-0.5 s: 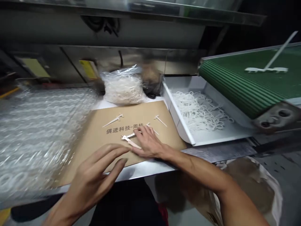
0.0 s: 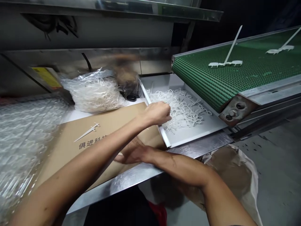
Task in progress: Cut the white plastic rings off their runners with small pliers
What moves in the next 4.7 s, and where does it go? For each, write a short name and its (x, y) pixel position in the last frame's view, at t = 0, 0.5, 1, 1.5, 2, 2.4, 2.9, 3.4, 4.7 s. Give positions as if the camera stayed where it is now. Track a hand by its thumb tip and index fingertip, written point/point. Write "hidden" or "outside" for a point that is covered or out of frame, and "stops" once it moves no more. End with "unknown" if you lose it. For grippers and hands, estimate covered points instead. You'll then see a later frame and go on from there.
white plastic runner with rings: hidden (166, 109) (74, 157) (88, 163) (92, 161) (92, 161) (91, 162) (93, 161) (100, 169)
left hand: (167, 118)/(166, 120) (171, 101)/(170, 104) (58, 165)/(61, 160) (77, 180)/(74, 163) (83, 173)/(80, 164) (83, 173)/(79, 164) (80, 174)/(76, 165) (82, 174)/(77, 165) (78, 174)/(89, 168)

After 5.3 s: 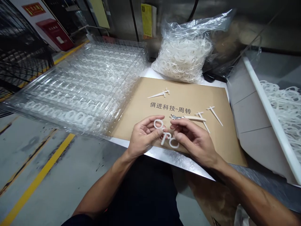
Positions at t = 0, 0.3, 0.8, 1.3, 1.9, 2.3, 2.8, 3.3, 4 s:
small pliers with cream handles: (182, 119) (182, 119) (182, 119) (182, 119) (182, 119) (181, 122) (194, 119) (186, 131) (172, 140)
white plastic runner with rings: (166, 135) (163, 130) (165, 130) (166, 130) (168, 129) (164, 123) (160, 120) (162, 120) (168, 123)
left hand: (165, 131)/(163, 117) (159, 127)/(155, 117) (156, 125)/(157, 117) (157, 126)/(158, 118) (159, 129)/(159, 121) (155, 130)/(154, 126) (150, 128)/(149, 122) (151, 129)/(148, 122) (153, 133)/(151, 124)
right hand: (174, 135)/(171, 125) (173, 139)/(173, 130) (176, 138)/(177, 128) (177, 138)/(178, 128) (181, 134)/(180, 125) (181, 132)/(182, 117) (194, 127)/(190, 112) (191, 136)/(179, 128) (173, 143)/(163, 136)

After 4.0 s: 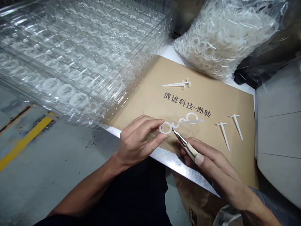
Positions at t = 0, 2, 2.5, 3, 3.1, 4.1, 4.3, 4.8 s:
small pliers with cream handles: (186, 146) (187, 144) (188, 144) (189, 143) (189, 145) (237, 124) (250, 119) (217, 136)
white plastic runner with rings: (181, 122) (186, 127) (192, 117) (192, 117) (192, 117) (196, 110) (202, 107) (194, 103)
white plastic ring: hidden (168, 129) (155, 141) outside (12, 70) hidden hidden hidden
left hand: (166, 134)/(167, 123) (168, 134)/(168, 126) (159, 146)/(162, 135) outside/(26, 63) (7, 68)/(36, 68) (203, 131)/(203, 123) (203, 128)/(200, 124) (192, 113)/(188, 105)
right hand: (193, 155)/(177, 140) (189, 148)/(184, 159) unknown

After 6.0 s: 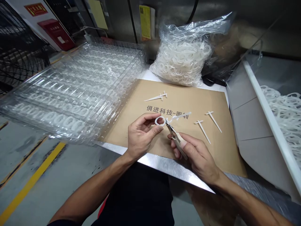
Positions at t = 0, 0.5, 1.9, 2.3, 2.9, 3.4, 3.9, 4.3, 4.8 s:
small pliers with cream handles: (176, 137) (177, 137) (174, 135) (168, 136) hidden hidden (178, 129) (181, 126) (181, 127)
white plastic runner with rings: (175, 118) (175, 118) (183, 117) stops
white plastic ring: (160, 121) (161, 122) (184, 21) hidden hidden hidden hidden hidden hidden
white plastic runner with rings: hidden hidden hidden hidden hidden outside (190, 86) (158, 127) (160, 132)
left hand: (164, 126)/(160, 115) (166, 127)/(161, 116) (198, 23)/(191, 6) (258, 34)/(267, 11) (280, 128)/(289, 127) outside (179, 96)/(179, 95) (150, 138)/(154, 133) (151, 138)/(153, 133)
right hand: (179, 139)/(176, 149) (179, 139)/(176, 149) (176, 142)/(172, 134) (169, 145)/(170, 134) (173, 147)/(179, 150) (171, 143)/(174, 132) (178, 135)/(179, 126) (180, 131)/(182, 122) (178, 136)/(180, 118)

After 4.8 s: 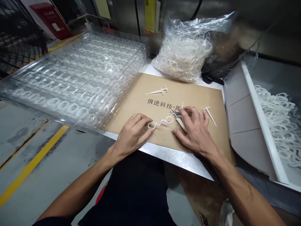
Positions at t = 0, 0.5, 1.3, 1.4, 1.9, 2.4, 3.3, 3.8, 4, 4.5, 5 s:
small pliers with cream handles: (180, 119) (179, 113) (179, 113) (179, 115) (179, 119) (193, 113) (169, 134) (167, 136) stops
white plastic runner with rings: (160, 123) (166, 129) (165, 130) (166, 130) (164, 124) (164, 121) (165, 119) stops
left hand: (151, 128)/(153, 124) (154, 130)/(156, 123) (153, 130)/(156, 124) (154, 131)/(156, 124) (153, 131)/(153, 123) (153, 130)/(151, 121) (152, 129)/(148, 120) (153, 130)/(150, 120) stops
right hand: (176, 128)/(179, 111) (175, 130)/(173, 124) (175, 131)/(172, 126) (175, 131)/(172, 125) (179, 132)/(186, 113) (194, 123)/(194, 108) (175, 137)/(165, 138) (170, 139)/(165, 146) (170, 138)/(163, 143) stops

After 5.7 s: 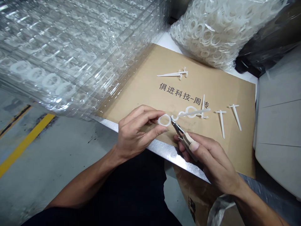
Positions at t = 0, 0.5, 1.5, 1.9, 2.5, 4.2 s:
small pliers with cream handles: (185, 138) (184, 133) (181, 122) stops
white plastic runner with rings: (181, 114) (218, 126) stops
white plastic ring: hidden (164, 119) (176, 138) (195, 138) (201, 138) (163, 158)
left hand: (168, 128)/(167, 116) (168, 126)/(166, 115) (181, 151)/(184, 131) (198, 155)/(206, 130) (206, 153)/(200, 133) (164, 170)/(157, 159)
right hand: (189, 140)/(179, 148) (188, 137)/(179, 147) (185, 150)/(185, 140) (192, 144)/(200, 136) (197, 146)/(209, 139) (185, 144)/(187, 130)

